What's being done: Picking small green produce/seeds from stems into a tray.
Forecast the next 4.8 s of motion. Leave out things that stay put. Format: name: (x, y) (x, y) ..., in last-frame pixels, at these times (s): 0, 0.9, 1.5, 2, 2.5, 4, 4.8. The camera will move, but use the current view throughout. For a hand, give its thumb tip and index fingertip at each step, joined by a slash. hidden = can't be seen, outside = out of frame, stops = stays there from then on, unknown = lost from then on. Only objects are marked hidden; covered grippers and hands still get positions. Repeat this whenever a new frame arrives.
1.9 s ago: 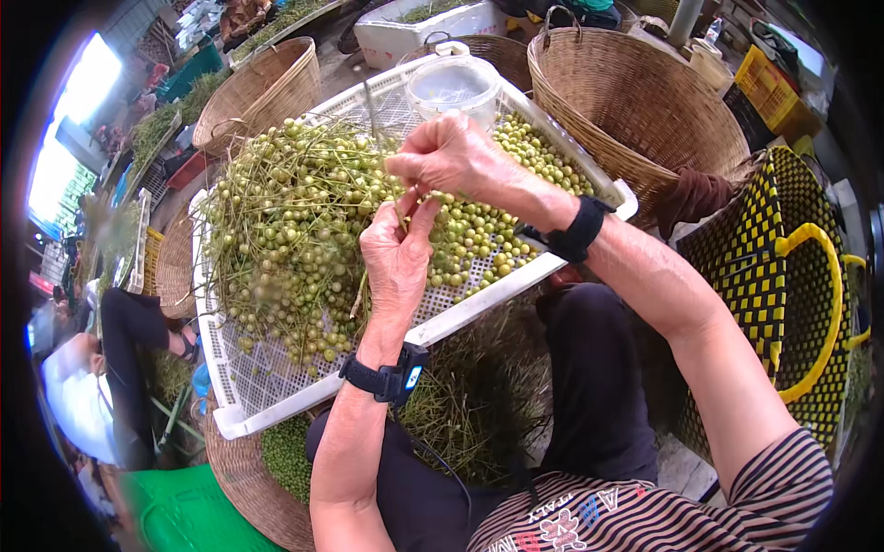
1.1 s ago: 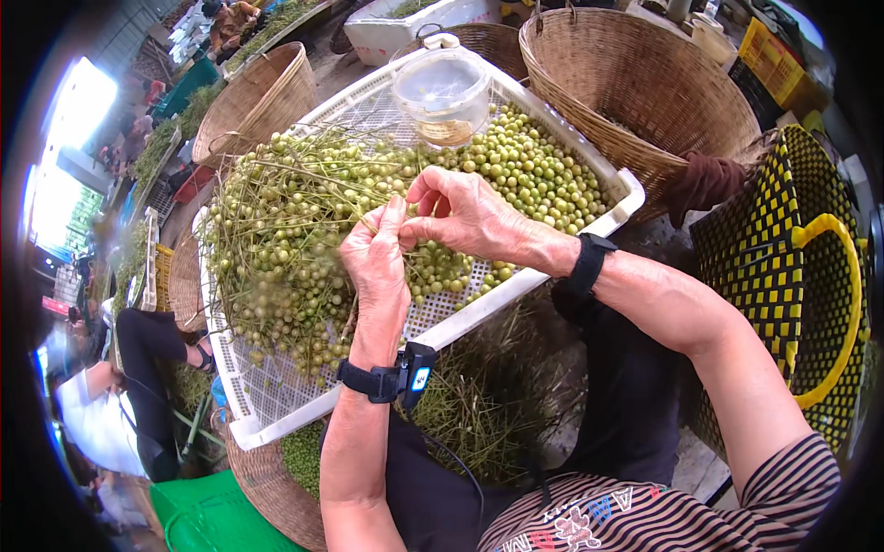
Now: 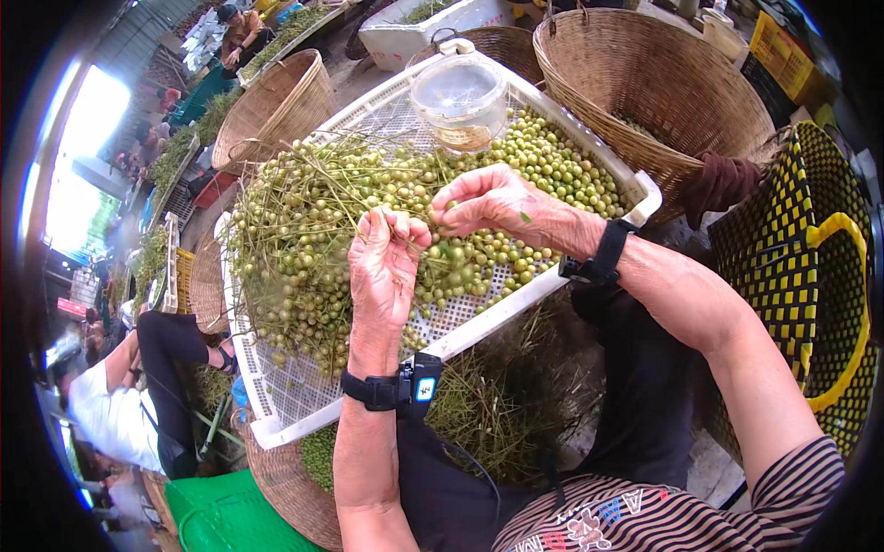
bunch of green berry stems: (349, 204) (362, 207) (330, 191) (350, 212) (356, 214) (323, 234) (337, 233)
left hand: (376, 215)/(393, 221) (389, 217)/(407, 223) (336, 211)/(346, 218) (405, 210)/(414, 204) (413, 210)/(426, 210) (372, 212)/(385, 207) (395, 214)/(406, 213)
right hand: (450, 212)/(442, 207) (449, 154)/(443, 164) (483, 180)/(491, 172) (448, 195)/(440, 215) (459, 197)/(456, 205) (467, 191)/(464, 203) (446, 217)/(458, 232)

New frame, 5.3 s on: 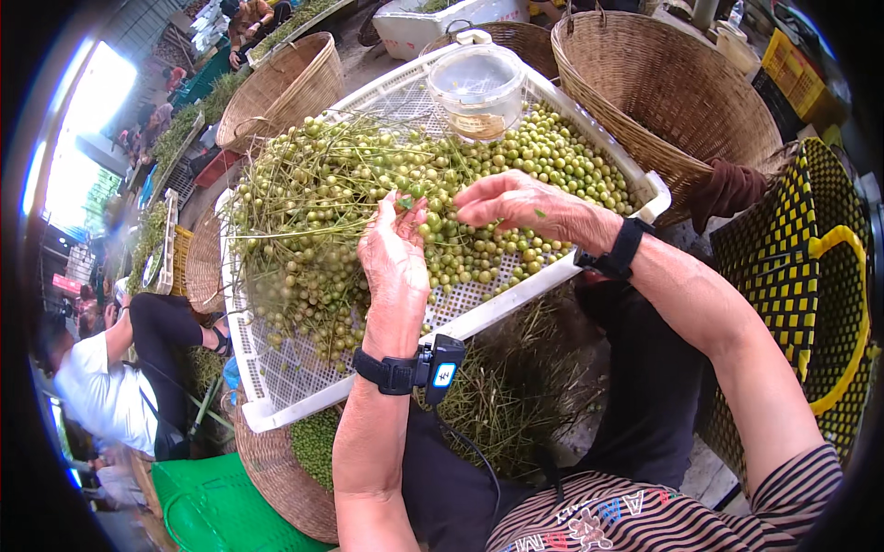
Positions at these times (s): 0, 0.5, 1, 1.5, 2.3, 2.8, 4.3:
bunch of green berry stems: (338, 230) (346, 228) (337, 240) (334, 241) (353, 202) (341, 221) (365, 201)
left hand: (384, 199)/(397, 193) (387, 192)/(406, 184) (375, 198)/(392, 189) (364, 199)/(381, 186) (410, 192)/(421, 186) (407, 195)/(418, 184) (423, 202)/(435, 202)
right hand: (472, 215)/(461, 202) (446, 199)/(433, 200) (434, 210)/(434, 217) (449, 206)/(444, 208) (468, 184)/(453, 185) (463, 189)/(458, 190) (472, 185)/(460, 188)

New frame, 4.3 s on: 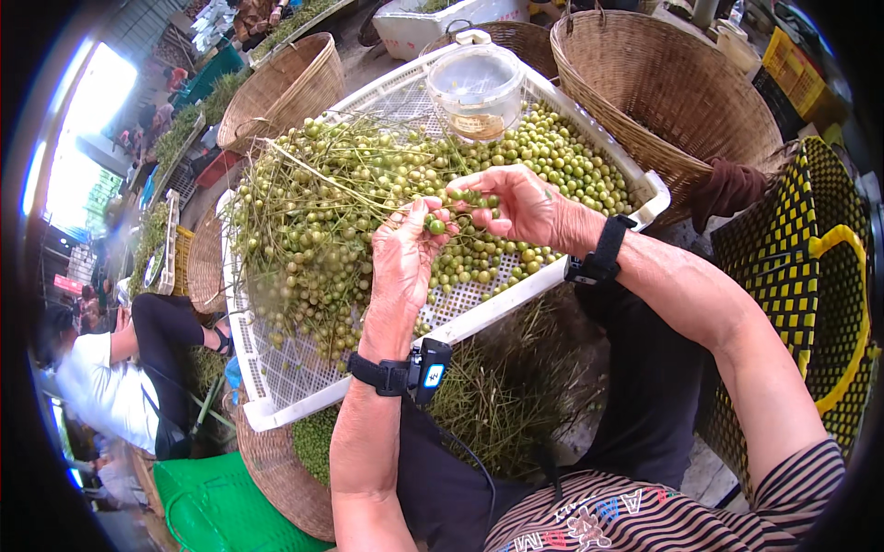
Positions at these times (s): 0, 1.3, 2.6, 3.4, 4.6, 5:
bunch of green berry stems: (365, 200) (411, 187) (372, 201) (371, 202) (382, 194) (387, 189)
left hand: (422, 201)/(434, 202) (448, 219)/(447, 220) (427, 198)/(430, 197) (429, 214)/(437, 214) (434, 204)/(437, 207) (435, 197)/(443, 202)
right hand: (471, 184)/(459, 187) (454, 208)/(464, 225) (454, 209)/(464, 220) (454, 96)/(455, 96) (433, 169)/(440, 182) (439, 196)/(448, 221)

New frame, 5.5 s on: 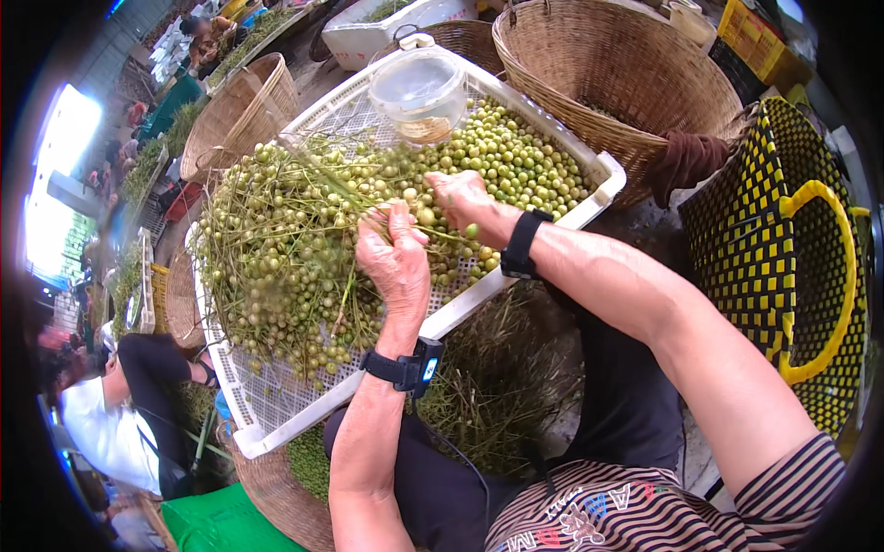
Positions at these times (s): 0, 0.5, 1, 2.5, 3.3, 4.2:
bunch of green berry stems: (352, 197) (337, 192) (318, 200) (298, 214) (303, 234) (379, 199)
left hand: (397, 202)/(400, 209) (381, 198)/(389, 203) (365, 200)/(373, 204) (344, 216)/(348, 211) (355, 245)/(354, 244) (421, 215)/(422, 225)
right hand: (423, 175)/(432, 202) (398, 214)/(396, 225) (396, 201)/(398, 215) (446, 172)/(427, 191) (431, 232)/(431, 228) (426, 217)/(419, 224)

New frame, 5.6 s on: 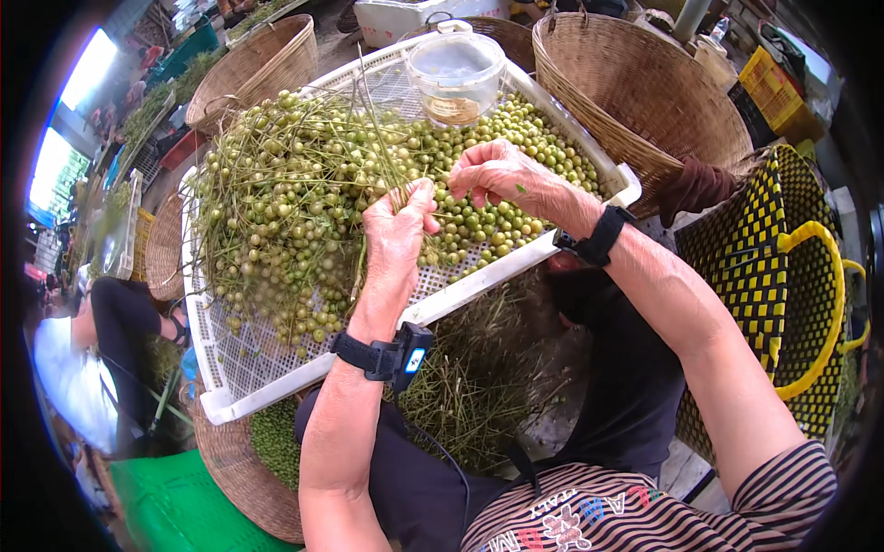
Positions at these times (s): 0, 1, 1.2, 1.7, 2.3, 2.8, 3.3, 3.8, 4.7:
bunch of green berry stems: (387, 166) (382, 175) (375, 177) (366, 183) (358, 190) (361, 184) (469, 347) hidden hidden
left hand: (432, 187)/(436, 186) (426, 188)/(431, 184) (418, 184)/(422, 185) (404, 181)/(416, 184) (379, 175)/(388, 176) (404, 177)/(406, 178) (457, 379)/(449, 385) (430, 448)/(421, 440) (457, 386)/(441, 358)
right hand: (451, 179)/(461, 189) (444, 173)/(442, 182) (429, 188)/(434, 200) (428, 186)/(422, 196) (425, 187)/(427, 186) (423, 186)/(423, 192) (514, 156)/(510, 141) (443, 259)/(423, 223) (448, 223)/(440, 220)

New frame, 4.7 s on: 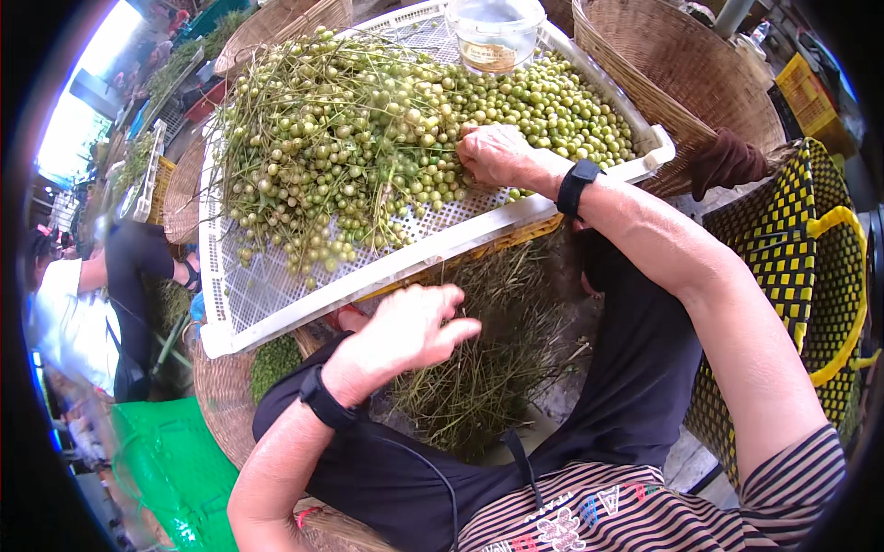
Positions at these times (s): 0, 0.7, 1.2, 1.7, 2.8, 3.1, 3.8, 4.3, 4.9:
left hand: (472, 329)/(458, 300) (465, 142)/(469, 140) (466, 169)/(473, 169) (491, 346)/(506, 335) (432, 186)/(439, 183) (444, 188)/(443, 189) (484, 297)/(487, 296) (468, 206)/(472, 164) (459, 197)/(462, 174)
right hand: (476, 164)/(468, 161) (477, 136)/(463, 123) (487, 116)/(487, 118) (447, 205)/(440, 207) (443, 184)/(438, 186) (453, 177)/(461, 192) (536, 320)/(550, 292) (529, 130)/(523, 109) (545, 129)/(533, 115)

